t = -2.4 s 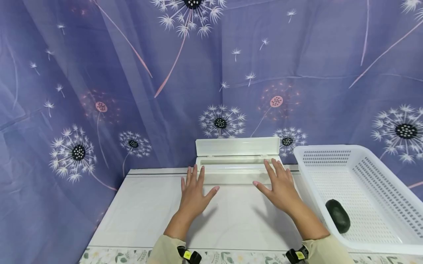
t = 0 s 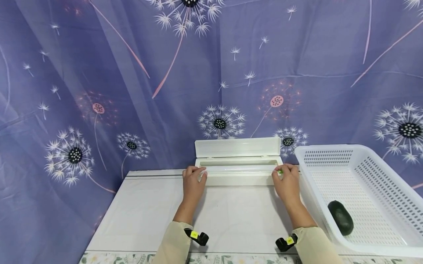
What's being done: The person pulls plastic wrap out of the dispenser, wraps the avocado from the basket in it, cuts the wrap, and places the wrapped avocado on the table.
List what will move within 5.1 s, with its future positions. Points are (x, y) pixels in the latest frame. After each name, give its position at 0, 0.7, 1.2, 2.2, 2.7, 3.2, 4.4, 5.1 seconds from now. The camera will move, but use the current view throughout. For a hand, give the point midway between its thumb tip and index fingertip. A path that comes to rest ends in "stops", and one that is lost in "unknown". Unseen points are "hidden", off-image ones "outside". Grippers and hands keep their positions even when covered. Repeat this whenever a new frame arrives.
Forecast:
left hand: (209, 170) (208, 170) (207, 169) (205, 167) (204, 166) (203, 166) (202, 163) (201, 161)
right hand: (278, 172) (278, 170) (278, 169) (279, 166) (280, 164) (280, 163) (283, 161) (283, 160)

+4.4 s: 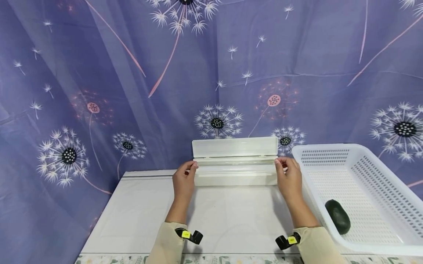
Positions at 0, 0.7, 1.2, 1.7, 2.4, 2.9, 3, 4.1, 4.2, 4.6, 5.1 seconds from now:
left hand: (199, 163) (198, 161) (197, 160) (196, 159) (195, 158) (193, 158) (193, 158) (191, 156) stops
right hand: (280, 161) (281, 159) (282, 158) (282, 157) (283, 156) (284, 156) (284, 156) (285, 154) stops

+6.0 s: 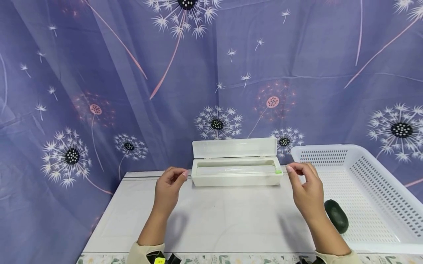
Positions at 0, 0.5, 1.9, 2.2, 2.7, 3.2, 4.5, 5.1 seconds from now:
clear plastic wrap: (237, 170) (238, 179) (238, 197) (237, 199) (238, 201) stops
left hand: (190, 173) (192, 190) (194, 217) (197, 221) (198, 226) stops
right hand: (291, 168) (293, 183) (287, 222) (285, 224) (282, 224) (280, 225) (283, 228) (285, 233)

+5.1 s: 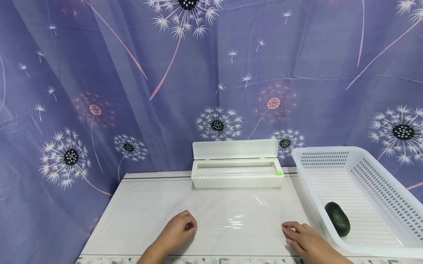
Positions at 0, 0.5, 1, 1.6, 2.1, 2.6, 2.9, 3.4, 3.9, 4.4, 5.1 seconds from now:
right hand: (286, 235) (284, 229) (289, 235) (296, 225) (323, 211) (342, 209) (338, 211) (335, 212) (335, 210) stops

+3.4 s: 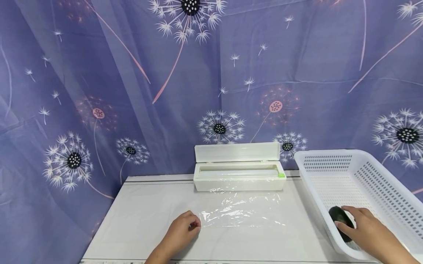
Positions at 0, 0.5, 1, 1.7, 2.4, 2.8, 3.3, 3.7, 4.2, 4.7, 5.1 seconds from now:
dark green avocado: (341, 221) (341, 222) (341, 222) (341, 222) (340, 222) (341, 214) (341, 205) (334, 200) (322, 199) (306, 201) (293, 202)
right hand: (340, 216) (339, 214) (337, 215) (336, 215) (336, 216) (337, 207) (337, 199) (330, 195) (318, 195) (303, 197) (290, 199)

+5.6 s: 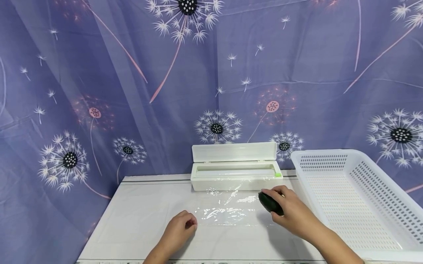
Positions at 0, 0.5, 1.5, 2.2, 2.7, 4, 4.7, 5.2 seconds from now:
dark green avocado: (271, 204) (259, 207) (243, 206) (234, 204) stops
right hand: (269, 201) (258, 204) (243, 204) (235, 204) (236, 204) (252, 207) (273, 225) (276, 226)

